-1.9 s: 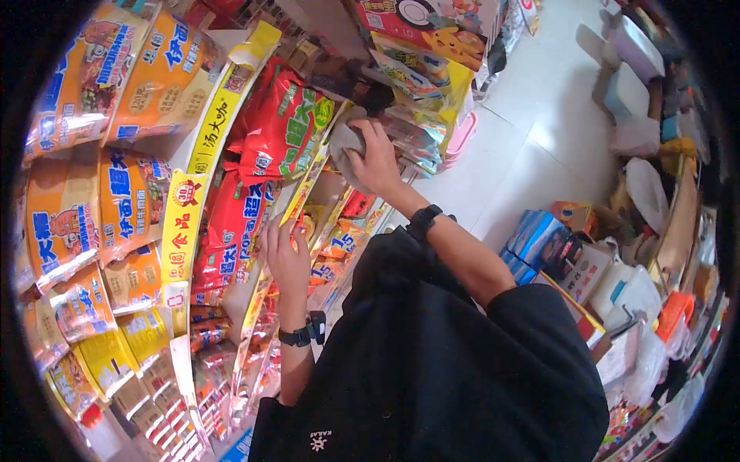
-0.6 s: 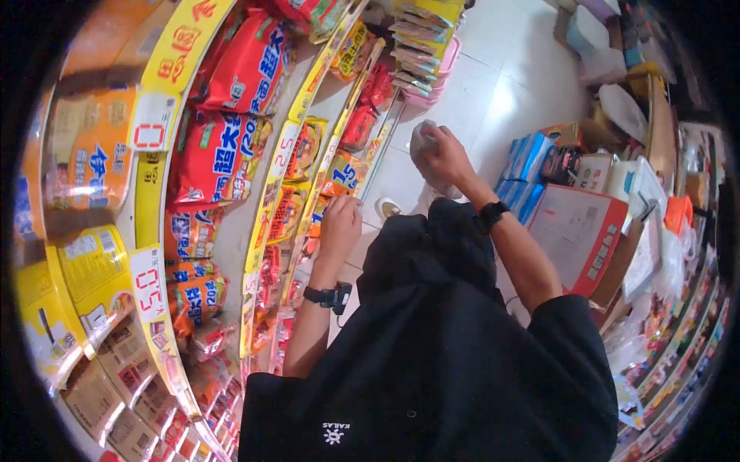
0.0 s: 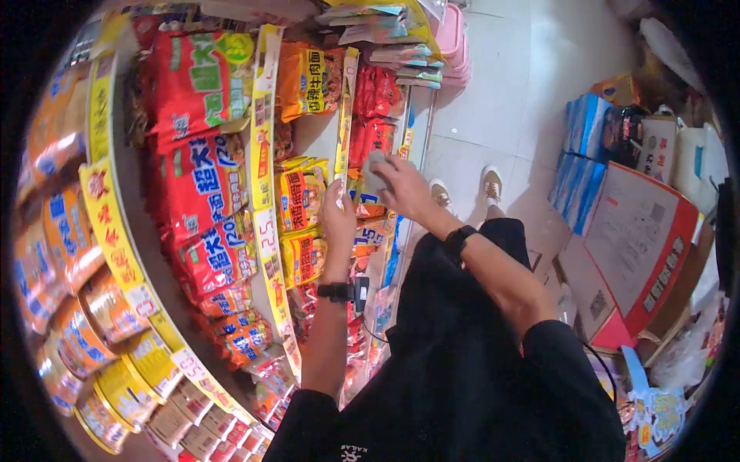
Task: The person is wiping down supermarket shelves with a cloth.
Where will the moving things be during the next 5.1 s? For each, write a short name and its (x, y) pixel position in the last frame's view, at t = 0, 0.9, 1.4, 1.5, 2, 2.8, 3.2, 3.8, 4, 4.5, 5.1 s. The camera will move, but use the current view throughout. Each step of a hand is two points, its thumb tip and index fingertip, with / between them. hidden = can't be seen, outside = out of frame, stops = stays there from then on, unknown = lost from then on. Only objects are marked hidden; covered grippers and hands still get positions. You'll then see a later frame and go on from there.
grey cleaning cloth: (375, 173) (347, 151) (348, 113) (349, 103) (360, 82) (371, 172) (344, 233) (351, 216) (350, 192) (348, 267) (350, 279)
left hand: (345, 192)/(339, 177) (338, 172)/(335, 164) (340, 175)/(336, 165) (340, 174)/(335, 163) (340, 177)/(333, 161) (372, 288)/(366, 276) (374, 327)/(371, 319) (386, 328)/(386, 321) (388, 321)/(387, 313) (383, 328)/(380, 319) (345, 332)/(334, 330)
right hand: (384, 185)/(377, 162) (354, 162)/(349, 142) (362, 126)/(347, 109) (361, 113)/(349, 96) (363, 80)/(363, 57) (371, 161)/(371, 138) (339, 224)/(336, 206) (346, 204)/(343, 183) (342, 177)/(338, 158) (345, 261)/(340, 248) (341, 275)/(343, 266)

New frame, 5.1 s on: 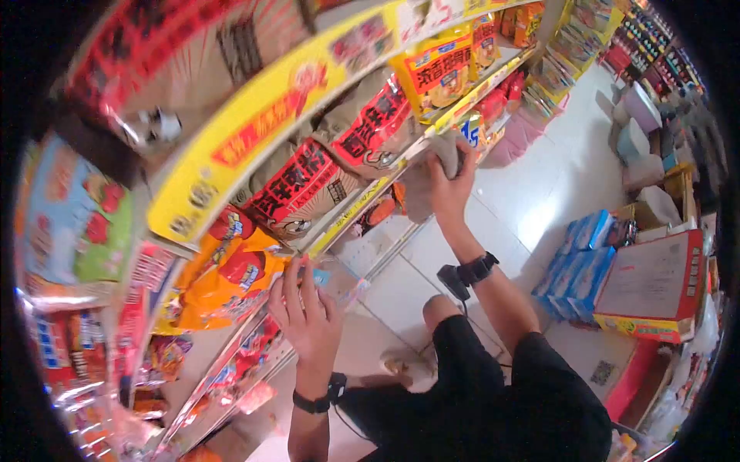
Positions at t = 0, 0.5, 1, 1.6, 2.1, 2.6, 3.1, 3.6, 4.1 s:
grey cleaning cloth: (428, 173) (426, 184) (416, 188) (399, 210) (392, 218) (332, 274) (398, 212) (333, 266) (382, 236)
left hand: (315, 288)/(308, 260) (304, 291)/(292, 271) (298, 288)/(292, 270) (310, 287)/(301, 272) (295, 279)/(289, 269) stops
right hand: (429, 151)/(450, 139) (443, 160)/(456, 151) (419, 167)/(432, 150) (394, 192)/(401, 172) (388, 197)/(392, 176) (324, 272)/(326, 251) (393, 191)/(401, 172) (344, 264)/(333, 251) (381, 229)/(374, 211)

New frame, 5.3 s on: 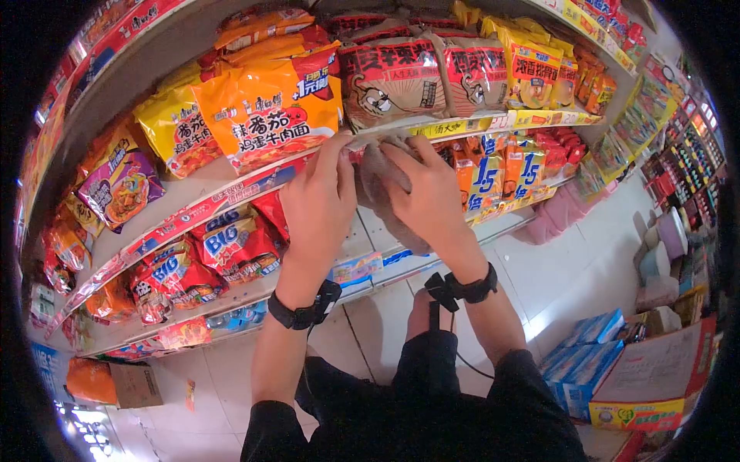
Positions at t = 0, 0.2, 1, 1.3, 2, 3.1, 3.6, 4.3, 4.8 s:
grey cleaning cloth: (382, 182) (429, 179) (319, 210) (335, 203) (344, 192) (188, 261) (126, 276) (286, 231) (172, 252)
left hand: (345, 154)/(345, 135) (342, 159)/(344, 138) (246, 239)/(246, 220) (306, 249)/(300, 221) (352, 251)/(329, 205) (114, 271)/(99, 257) (107, 283)/(100, 259) (105, 275)/(103, 257) (108, 272)/(106, 255)
right hand: (390, 177)/(388, 145) (429, 163)/(434, 135) (320, 191)/(322, 160) (339, 180)/(346, 153) (342, 183)/(345, 156) (189, 256)/(176, 228) (133, 285)/(123, 269) (276, 210)/(277, 179) (180, 268)/(168, 239)

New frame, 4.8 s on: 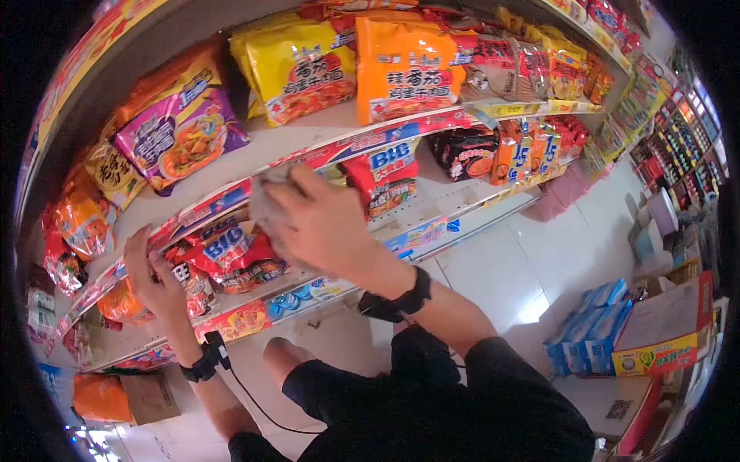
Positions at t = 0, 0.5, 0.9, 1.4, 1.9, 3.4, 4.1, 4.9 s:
grey cleaning cloth: (271, 206) (437, 169) (325, 208) (301, 216) (318, 210) (175, 284) (134, 301) (204, 269)
left hand: (148, 249)/(144, 227) (147, 249)/(143, 228) (153, 254)/(145, 228) (152, 264)/(141, 233) (148, 265)/(140, 232) (112, 302)/(97, 281) (109, 304)/(98, 281) (106, 305)/(95, 281)
right hand: (279, 225)/(269, 187) (444, 142)/(453, 120) (320, 192)/(328, 156) (298, 201)/(297, 168) (323, 192)/(320, 158) (174, 270)/(164, 242) (138, 299)/(123, 273) (202, 250)/(198, 224)

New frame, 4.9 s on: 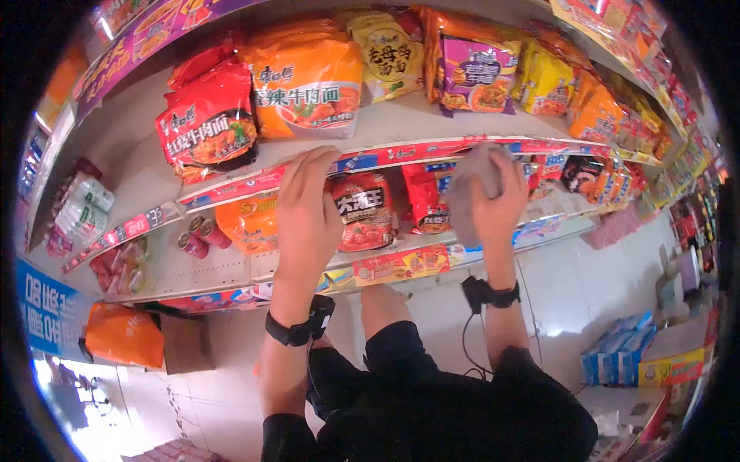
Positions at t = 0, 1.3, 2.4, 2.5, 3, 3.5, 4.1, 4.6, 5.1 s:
grey cleaning cloth: (472, 191) (191, 234) (203, 233) (237, 231) (333, 216) (240, 228) (337, 219) (204, 254) (119, 250)
left hand: (318, 191)/(334, 152) (169, 222)/(166, 198) (172, 222)/(170, 194) (171, 225)/(171, 192) (171, 225)/(170, 193) (172, 226)/(173, 192) (175, 224)/(170, 197) (172, 233)/(157, 202) (121, 250)/(107, 229)
right hand: (478, 174)/(492, 152) (192, 230)/(184, 204) (205, 233)/(198, 201) (238, 225)/(234, 192) (335, 189)/(346, 160) (242, 224)/(238, 192) (343, 189)/(355, 159) (205, 236)/(195, 210) (124, 248)/(108, 227)

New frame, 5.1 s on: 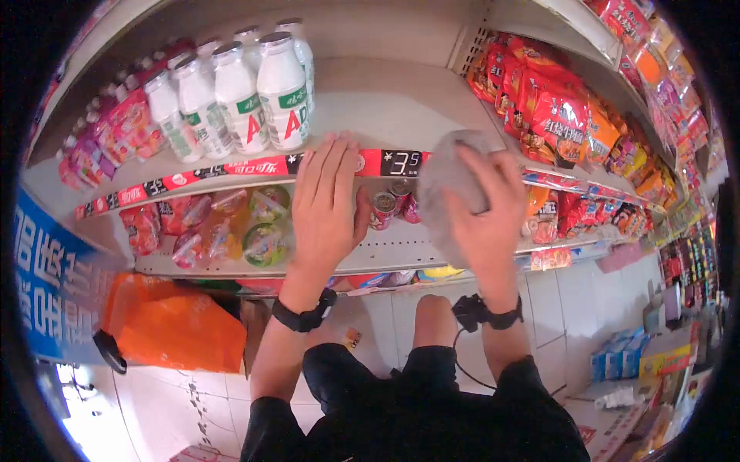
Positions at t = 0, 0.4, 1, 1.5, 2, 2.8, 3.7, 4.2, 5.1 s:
grey cleaning cloth: (451, 191) (501, 193) (434, 166) (491, 217) (487, 215) (485, 214) (483, 217) (332, 197) (400, 213)
left hand: (353, 189)/(357, 144) (351, 188)/(354, 144) (349, 187)/(358, 142) (356, 184)/(362, 143) (356, 177)/(359, 145) (344, 185)/(357, 145) (340, 187)/(356, 143) (298, 180)/(323, 146) (301, 182)/(325, 148)
right hand: (451, 189)/(460, 148) (509, 177)/(525, 150) (430, 176)/(436, 136) (493, 212)/(515, 186) (494, 194)/(510, 171) (491, 190)/(507, 171) (492, 200)/(509, 180) (330, 196)/(334, 165) (401, 191)/(418, 165)

